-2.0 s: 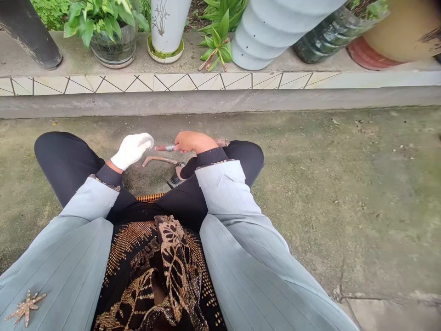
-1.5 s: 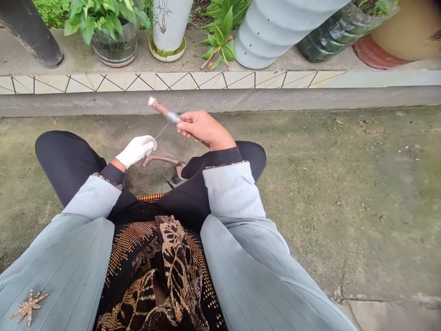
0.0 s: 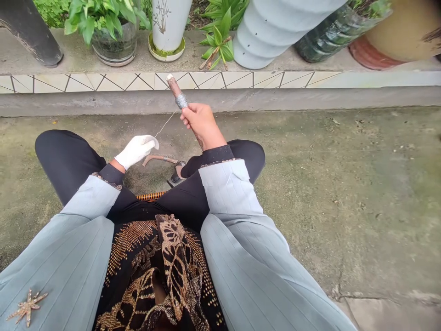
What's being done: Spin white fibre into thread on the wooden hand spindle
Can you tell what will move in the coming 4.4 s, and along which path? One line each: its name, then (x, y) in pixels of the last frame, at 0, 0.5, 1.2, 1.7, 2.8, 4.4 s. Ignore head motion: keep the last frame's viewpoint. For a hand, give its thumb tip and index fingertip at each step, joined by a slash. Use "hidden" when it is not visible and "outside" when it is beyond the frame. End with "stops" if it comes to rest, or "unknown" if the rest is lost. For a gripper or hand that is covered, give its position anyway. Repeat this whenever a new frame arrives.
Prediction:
wooden hand spindle with wound thread: (182, 103) (174, 117) (167, 131) (162, 128) (172, 125) (163, 133)
right hand: (177, 108)/(182, 116) (177, 125)/(179, 125) (170, 138)/(170, 141) (166, 135)/(168, 139) (173, 132)/(177, 134) (161, 142)/(169, 145)

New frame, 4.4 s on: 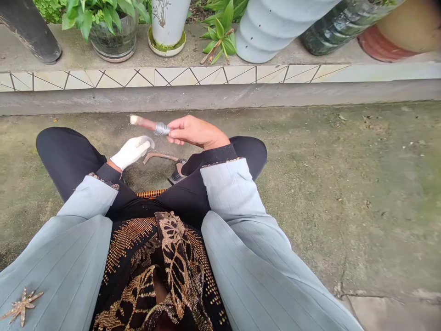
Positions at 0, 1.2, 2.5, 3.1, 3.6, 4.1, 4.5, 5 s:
wooden hand spindle with wound thread: (163, 130) (167, 121) (158, 148) (169, 163) (171, 118) (169, 156) (156, 149) (171, 136)
small coil of white fibre: (150, 143) (150, 149) (150, 155) (153, 151) (153, 150) (152, 151) (147, 154) hidden
left hand: (150, 142)/(152, 148) (151, 148)/(152, 154) (156, 150)/(153, 158) (154, 151)/(153, 155) (157, 148)/(154, 155) (153, 153)/(153, 154) stops
right hand: (160, 139)/(168, 142) (166, 132)/(170, 135) (164, 154)/(167, 156) (174, 167)/(177, 164) (170, 125)/(173, 129) (172, 161)/(175, 158) (161, 157)/(166, 158) (176, 142)/(178, 146)

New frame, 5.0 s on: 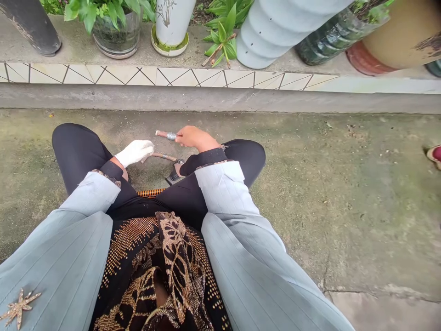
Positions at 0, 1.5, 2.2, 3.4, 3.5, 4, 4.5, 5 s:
wooden hand spindle with wound thread: (172, 136) (158, 169) (169, 141) (166, 166) (165, 168) (165, 126) (164, 165) (171, 119)
small coil of white fibre: hidden (157, 158) (155, 152) (156, 157) (156, 156) (154, 149) (157, 158) (152, 145)
left hand: (154, 149)/(150, 155) (159, 161)/(154, 163) (157, 154)/(156, 159) (159, 158)/(156, 163) (158, 158)/(155, 163) (159, 147)/(156, 154) (158, 161)/(156, 165) (157, 144)/(156, 151)
right hand: (177, 142)/(178, 146) (164, 173)/(170, 172) (171, 147)/(174, 145) unknown

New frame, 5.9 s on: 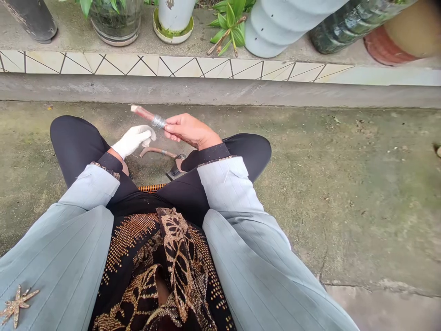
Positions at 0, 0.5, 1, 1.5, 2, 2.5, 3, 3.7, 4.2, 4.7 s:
wooden hand spindle with wound thread: (161, 122) (165, 150) (165, 113) (161, 159) (173, 108) (157, 160) (156, 125) (166, 126) (154, 160) (166, 143)
small coil of white fibre: (151, 135) (151, 146) (150, 139) (151, 147) (152, 144) (149, 143) (152, 150) (154, 152) (149, 147) (152, 149)
left hand: (155, 135)/(154, 142) (154, 150)/(152, 153) (155, 137)/(153, 144) (156, 148)/(152, 152) (158, 142)/(155, 149) (155, 143)/(151, 147) (154, 149)/(152, 155) (157, 151)/(155, 158) (152, 147)/(150, 154) (156, 152)/(154, 158)
right hand: (160, 129)/(167, 136) (168, 154)/(173, 154) (163, 118)/(168, 127) (167, 162)/(173, 161) (166, 113)/(171, 121) (165, 161)/(169, 160) (162, 133)/(164, 137) (169, 133)/(172, 137) (162, 164)/(167, 164) (171, 147)/(175, 150)

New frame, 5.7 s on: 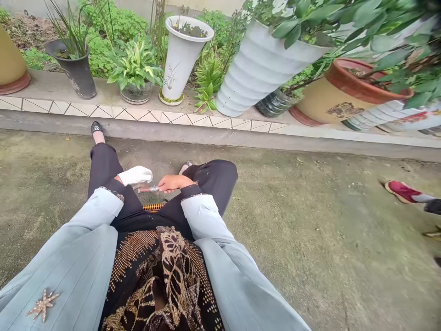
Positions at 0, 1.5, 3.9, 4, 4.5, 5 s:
wooden hand spindle with wound thread: (155, 188) (166, 167) (149, 160) (151, 155) (156, 184) (158, 156)
small coil of white fibre: (149, 177) (158, 164) (147, 169) (147, 168) (151, 165) (154, 162)
left hand: (152, 178)/(149, 181) (159, 166)/(160, 169) (150, 156)/(147, 165) (149, 157)/(149, 165) (152, 166)/(149, 170) (155, 163)/(152, 167)
right hand: (161, 190)/(163, 191) (170, 169)/(170, 170) (148, 166)/(145, 158) (153, 160)/(149, 155) (164, 186)/(166, 186) (161, 160)/(163, 162)

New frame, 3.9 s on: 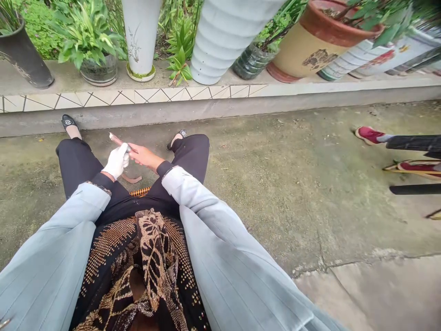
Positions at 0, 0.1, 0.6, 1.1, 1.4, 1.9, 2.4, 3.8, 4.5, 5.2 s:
wooden hand spindle with wound thread: (128, 148) (130, 142) (139, 171) (139, 142) (135, 158) (141, 158) (144, 127) (137, 162) (144, 133) (144, 127)
small coil of white fibre: (127, 157) (127, 156) (131, 153) (134, 149) (133, 152) (133, 150) (135, 150) (132, 154) (132, 149) (134, 150)
left hand: (127, 143)/(127, 153) (126, 145)/(128, 153) (132, 154)/(130, 158) (135, 150)/(133, 155) (135, 151)/(135, 157) (133, 151)/(132, 156) (137, 151)/(135, 157) (133, 156)/(131, 160) (134, 149)/(134, 154) (136, 150)/(136, 155)
right hand: (128, 154)/(124, 146) (132, 147)/(128, 142) (148, 171)/(150, 171) (142, 145)/(145, 148) (144, 159)/(146, 161) (146, 158)/(149, 159) (146, 131)/(150, 136) (146, 161)/(141, 163) (144, 136)/(143, 138) (148, 133)/(146, 133)

